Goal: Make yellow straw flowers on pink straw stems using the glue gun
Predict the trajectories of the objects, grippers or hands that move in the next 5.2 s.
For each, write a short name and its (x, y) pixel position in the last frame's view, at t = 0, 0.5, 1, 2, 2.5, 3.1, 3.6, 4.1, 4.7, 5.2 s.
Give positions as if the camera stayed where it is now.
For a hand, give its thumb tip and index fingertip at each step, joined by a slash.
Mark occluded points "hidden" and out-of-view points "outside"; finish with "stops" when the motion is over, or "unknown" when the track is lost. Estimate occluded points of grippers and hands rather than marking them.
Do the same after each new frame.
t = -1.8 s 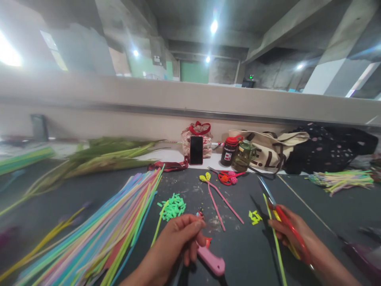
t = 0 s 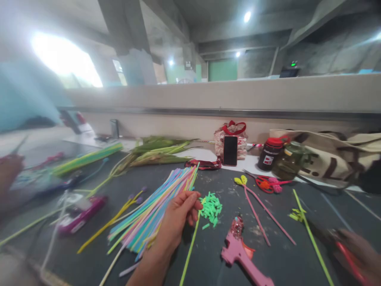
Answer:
long yellow-green straw stem: (191, 248) (189, 252) (190, 244) (204, 238) (200, 239) (203, 237) (204, 235) (204, 237) (199, 241) (199, 249)
left hand: (199, 196)/(201, 198) (196, 215)/(199, 218) (203, 217)/(200, 220) (211, 220)/(212, 230) (209, 215)/(208, 230) (209, 212)/(207, 230) (209, 210)/(208, 224) (213, 215)/(210, 224) (213, 219)/(208, 230) (216, 227)/(210, 234)

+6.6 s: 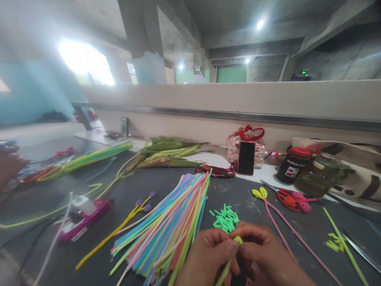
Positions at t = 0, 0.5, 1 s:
long yellow-green straw stem: (226, 269) (226, 269) (219, 284)

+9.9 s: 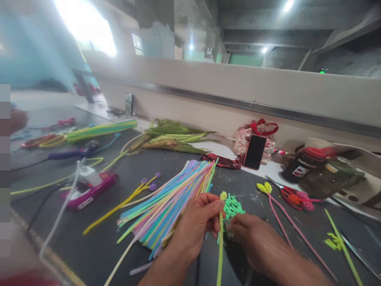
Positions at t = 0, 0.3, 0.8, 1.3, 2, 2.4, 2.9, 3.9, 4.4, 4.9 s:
long yellow-green straw stem: (221, 242) (219, 236) (223, 237) (223, 235) (227, 235) (235, 241) (237, 241) (235, 242) (231, 241) (226, 244)
short green piece: hidden hidden hidden hidden (241, 199) (254, 218) (247, 221) (242, 218) stops
left hand: (225, 200)/(221, 208) (223, 199)/(219, 207) (226, 202)/(222, 209) (226, 202)/(222, 210) (231, 206)/(227, 212) (242, 218)/(235, 225) (243, 222)/(239, 226) (248, 223)/(239, 227) (238, 222)/(236, 227) (236, 227)/(235, 231)
right hand: (241, 238)/(232, 233) (238, 239)/(227, 233) (232, 194)/(232, 195) (232, 199)/(234, 200) (241, 198)/(237, 196) (254, 213)/(252, 214) (251, 222)/(253, 223) (246, 221)/(248, 226) (250, 210)/(249, 215) (244, 217)/(242, 223)

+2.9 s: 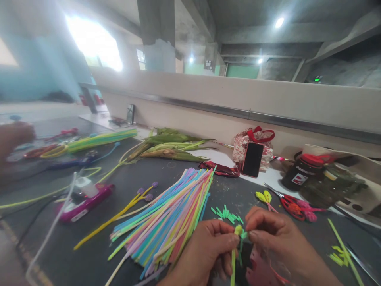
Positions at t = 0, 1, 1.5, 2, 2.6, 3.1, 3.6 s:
long yellow-green straw stem: (233, 258) (231, 259) (227, 258) (223, 261) (227, 256) (226, 252) (218, 254)
short green piece: (244, 235) (239, 232) (236, 231) (237, 233) (235, 228) (236, 226) (236, 230)
left hand: (240, 236)/(236, 240) (244, 237)/(236, 242) (235, 237)/(233, 242) (233, 242)/(232, 247) (238, 235)/(233, 241) (237, 235)/(233, 247) (236, 235)/(231, 242)
right hand: (248, 236)/(250, 238) (243, 235)/(246, 240) (247, 223)/(246, 228) (241, 230)/(240, 236) (243, 221)/(238, 223) (236, 244)/(231, 232) (230, 242)/(226, 226)

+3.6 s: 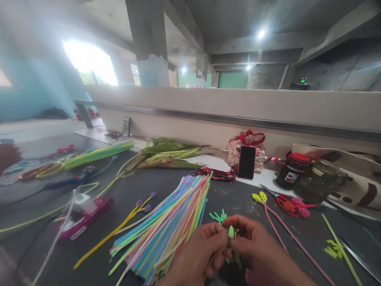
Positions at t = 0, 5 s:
long yellow-green straw stem: (215, 257) (199, 256)
short green piece: (231, 232) (212, 210)
left hand: (230, 236)/(227, 244) (213, 215)/(210, 221)
right hand: (226, 245)/(223, 229) (258, 225)/(252, 228)

